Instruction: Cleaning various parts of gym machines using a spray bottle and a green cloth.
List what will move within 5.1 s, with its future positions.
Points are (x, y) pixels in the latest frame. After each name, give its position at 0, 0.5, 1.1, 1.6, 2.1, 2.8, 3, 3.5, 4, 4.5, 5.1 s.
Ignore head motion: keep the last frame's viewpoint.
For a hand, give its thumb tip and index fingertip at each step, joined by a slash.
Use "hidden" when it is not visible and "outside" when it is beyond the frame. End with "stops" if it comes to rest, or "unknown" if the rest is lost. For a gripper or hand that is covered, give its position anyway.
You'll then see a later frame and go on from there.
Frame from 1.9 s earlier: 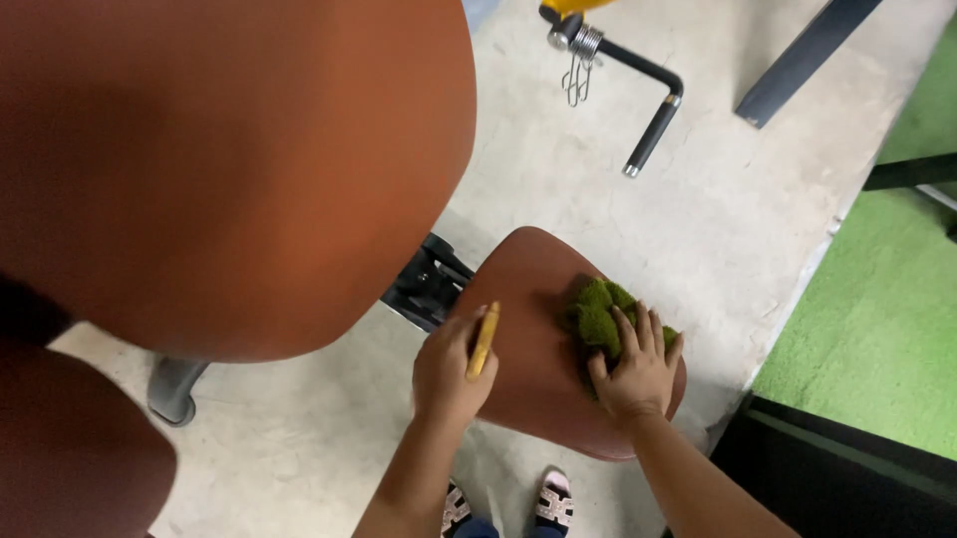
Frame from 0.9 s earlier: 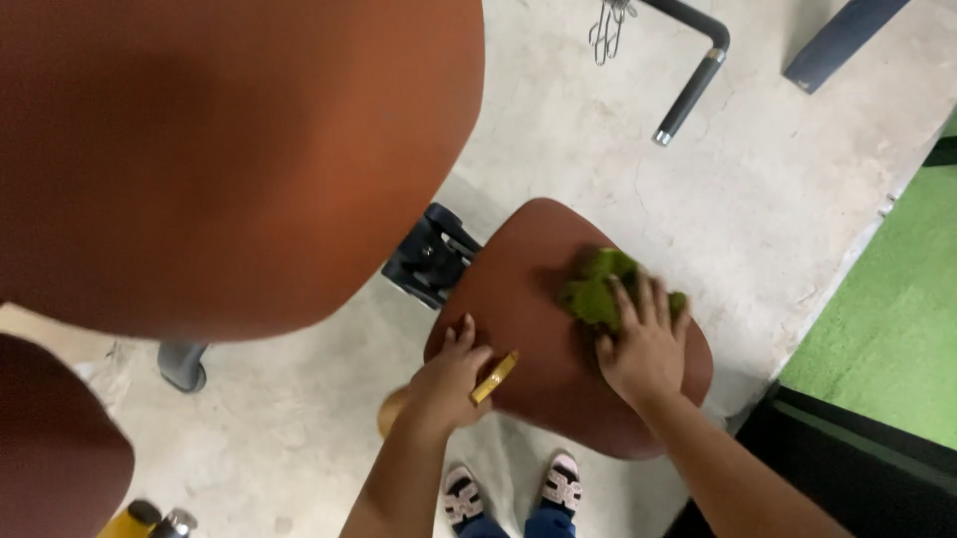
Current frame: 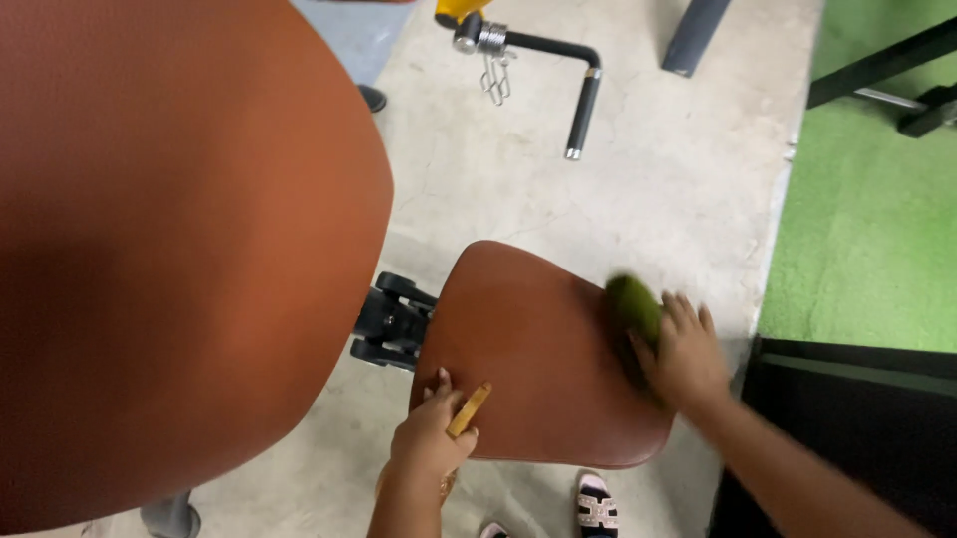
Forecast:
gold spray bottle: (453, 441) (452, 436) (449, 437) (447, 454) (374, 498) (374, 537) (426, 504) (399, 409) (389, 405) (373, 396) (362, 412)
green cloth: (637, 317) (526, 299) (561, 442) (621, 428) (465, 417) (575, 442) (615, 430) (458, 361) (527, 364) (412, 326) (577, 339)
left hand: (473, 433)/(465, 394) (476, 414)/(457, 371) (470, 421)/(454, 374) (468, 429)/(440, 363) (386, 464)/(365, 428) (386, 504)/(339, 456) (433, 459)/(398, 414) (379, 393)/(333, 360) (378, 393)/(344, 360) (367, 373)/(336, 344) (357, 386)/(332, 360)
right hand: (636, 343)/(658, 308) (546, 321)/(513, 291) (566, 484)/(522, 445) (637, 471)/(601, 426) (443, 468)/(411, 420) (579, 437)/(540, 437) (653, 484)/(600, 421) (450, 389)/(418, 341) (541, 368)/(500, 328) (374, 301)/(402, 278) (546, 307)/(574, 287)

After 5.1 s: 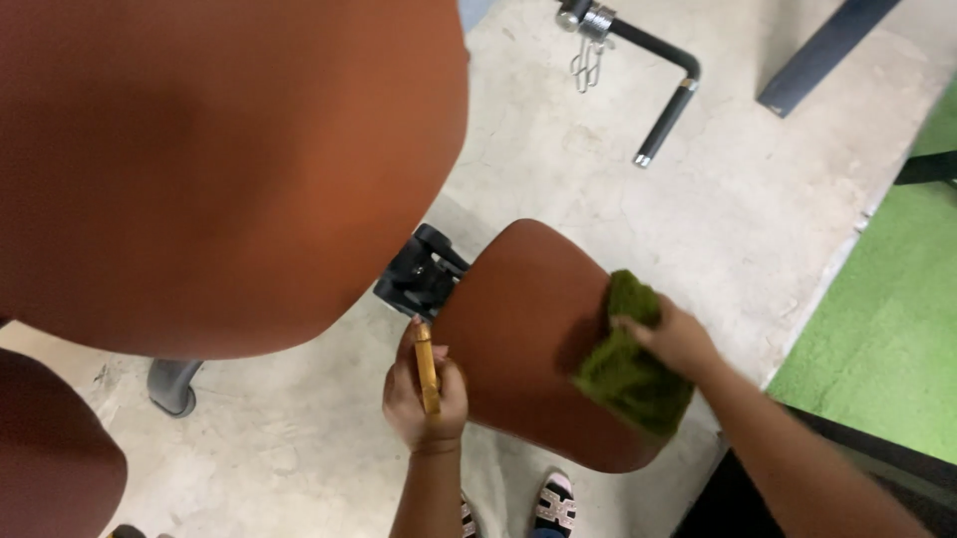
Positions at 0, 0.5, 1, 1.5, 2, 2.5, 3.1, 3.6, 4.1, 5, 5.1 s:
gold spray bottle: (431, 378) (431, 378) (458, 389) (568, 387) (577, 377) (579, 373) (579, 374) (557, 388) (480, 379) (453, 388) (434, 424)
green cloth: (634, 362) (588, 388) (615, 436) (628, 388) (594, 398) (618, 376) (616, 342) (568, 297) (542, 326) (515, 314) (507, 314)
left hand: (431, 353)/(415, 322) (427, 359)/(413, 318) (457, 359)/(430, 319) (562, 355)/(550, 304) (577, 347)/(573, 301) (578, 346)/(580, 301) (585, 356)/(594, 348) (570, 379)/(553, 331) (471, 366)/(431, 354) (448, 371)/(384, 358) (425, 393)/(373, 404)
right hand: (614, 323)/(644, 310) (540, 385)/(590, 319) (647, 417)/(680, 420) (658, 348)/(673, 344) (562, 433)/(595, 393) (637, 355)/(679, 336) (587, 341)/(596, 283) (523, 303)/(530, 251) (501, 288)/(508, 267) (459, 289)/(471, 273) (432, 307)/(446, 295)

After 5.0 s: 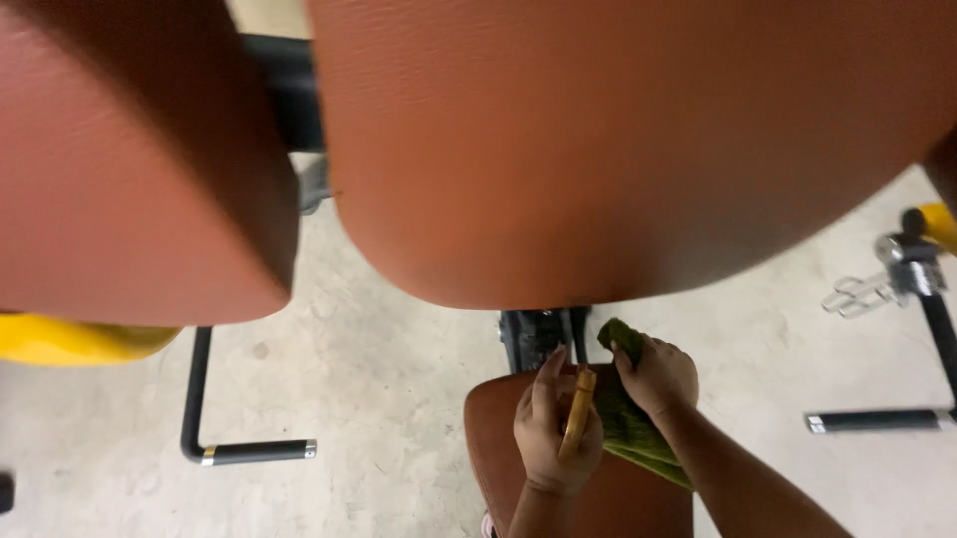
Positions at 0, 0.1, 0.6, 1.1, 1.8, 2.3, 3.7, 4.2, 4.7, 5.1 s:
gold spray bottle: (576, 418) (536, 421) (461, 465) (635, 414) outside hidden hidden hidden hidden outside
green cloth: (631, 411) (625, 404) (472, 383) (652, 411) outside outside outside outside outside outside
left hand: (583, 404)/(557, 347) (553, 398)/(514, 362) (474, 457)/(401, 421) (646, 400)/(587, 335) outside unknown
right hand: (616, 350)/(632, 348) (585, 338)/(596, 340) (422, 402)/(432, 383) (638, 380)/(644, 352) unknown

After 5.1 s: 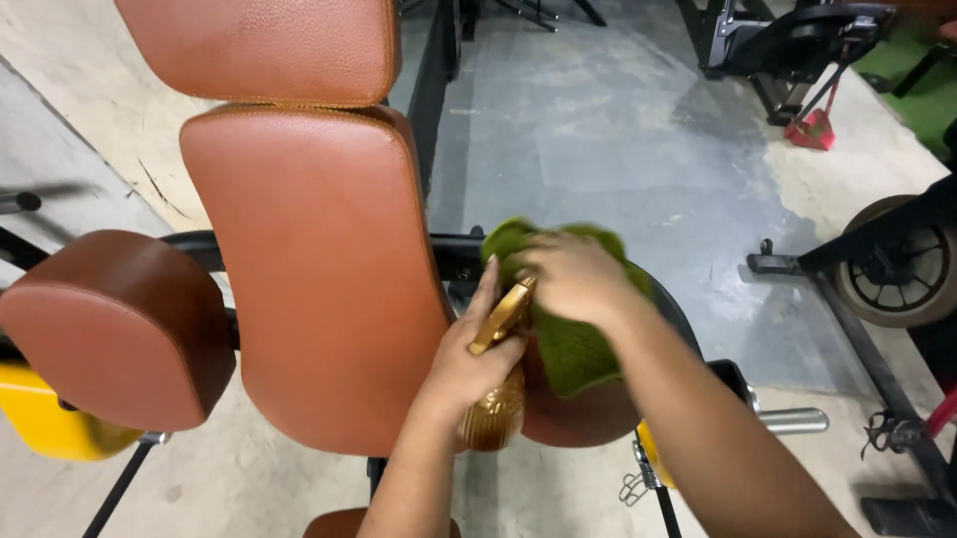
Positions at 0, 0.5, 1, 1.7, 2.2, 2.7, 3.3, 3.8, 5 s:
gold spray bottle: (493, 381) (459, 389) (467, 396) (422, 415) (494, 432) (554, 445) (562, 451) (545, 477) (584, 477)
green cloth: (571, 306) (625, 327) (629, 340) (553, 403) (609, 325) (642, 395) (611, 334) (600, 412) (580, 333)
left hand: (516, 341)/(489, 256) (493, 348)/(473, 280) (511, 339)/(485, 281) (454, 373)/(433, 328) (526, 394)/(510, 349) (579, 418)/(541, 346) (572, 433)/(515, 358) (554, 461)/(497, 390) (595, 470)/(553, 388)
right hand: (546, 284)/(516, 260) (632, 294)/(651, 268) (644, 271)/(635, 265) (503, 403)/(504, 380) (564, 328)/(585, 289) (607, 404)/(668, 382) (566, 349)/(570, 303) (540, 446)/(517, 441) (582, 276)/(594, 240)

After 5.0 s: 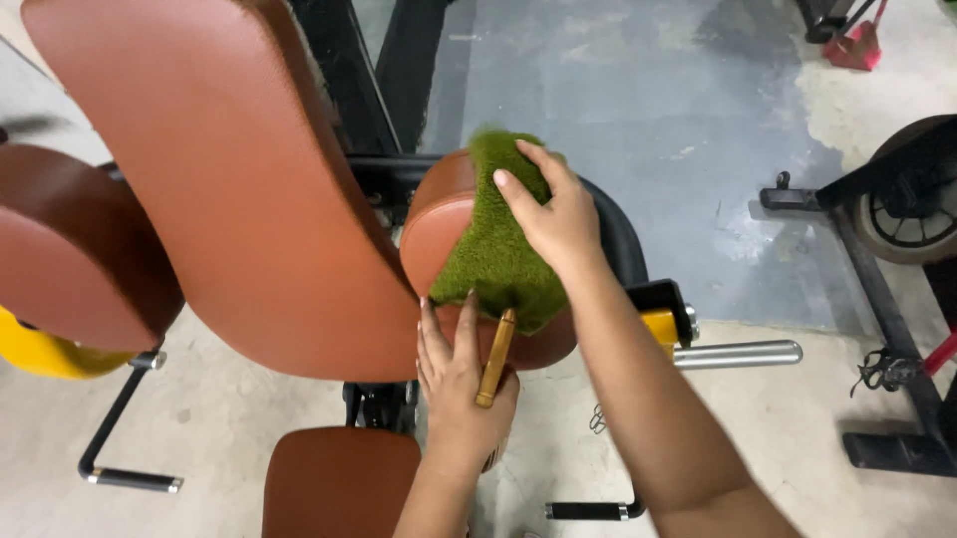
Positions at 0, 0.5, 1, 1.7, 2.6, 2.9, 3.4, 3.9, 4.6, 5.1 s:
gold spray bottle: (493, 383) (504, 400) (517, 430) (611, 443) (773, 349) (777, 277) (681, 227) (626, 216) (624, 203) (603, 141)
green cloth: (505, 242) (555, 294) (623, 317) (754, 393) outside (920, 170) (824, 85) (776, 47) (650, 81) (553, 30)
left hand: (510, 378)/(467, 295) (521, 384)/(490, 305) (534, 412)/(514, 327) (642, 409)/(637, 322) (773, 295)/(732, 262) (774, 225)/(728, 194) (657, 181)/(606, 179) (600, 186)/(550, 193) (597, 167)/(538, 186) (571, 113)/(533, 129)
right hand: (502, 179)/(524, 142) (535, 317)/(579, 268) (634, 286)/(646, 260) (872, 379)/(822, 339) outside outside/(912, 128) (859, 49)/(813, 55) (798, 9)/(753, 28) (661, 58)/(626, 71) (549, 3)/(528, 14)

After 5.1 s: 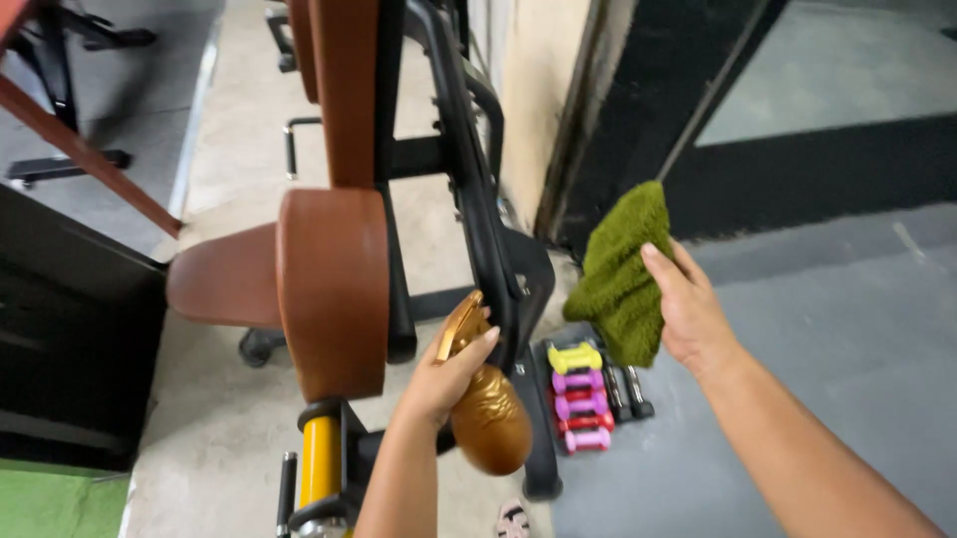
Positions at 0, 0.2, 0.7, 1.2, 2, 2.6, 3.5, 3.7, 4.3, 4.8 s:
gold spray bottle: (483, 396) (514, 339) (481, 276) (483, 219) (427, 223) (433, 230) (439, 224) (441, 214) (446, 223) (439, 222)
green cloth: (622, 275) (621, 278) (605, 204) (549, 207) (482, 208) (495, 124) (494, 148) (492, 167) (487, 216) (483, 202)
left hand: (492, 336)/(478, 301) (513, 277)/(507, 267) (490, 214)/(476, 216) (493, 179)/(481, 189) (459, 170)/(445, 155) (461, 181)/(429, 151) (453, 168)/(439, 165) (450, 161)/(437, 161) (461, 171)/(426, 155) (458, 173)/(425, 147)
right hand: (646, 250)/(630, 233) (647, 246)/(631, 231) (618, 198)/(610, 175) (559, 184)/(563, 172) (484, 233)/(468, 217) (478, 86)/(466, 70) (469, 84)/(465, 62) (451, 120)/(460, 121) (473, 185)/(469, 186) (480, 223)/(484, 224)

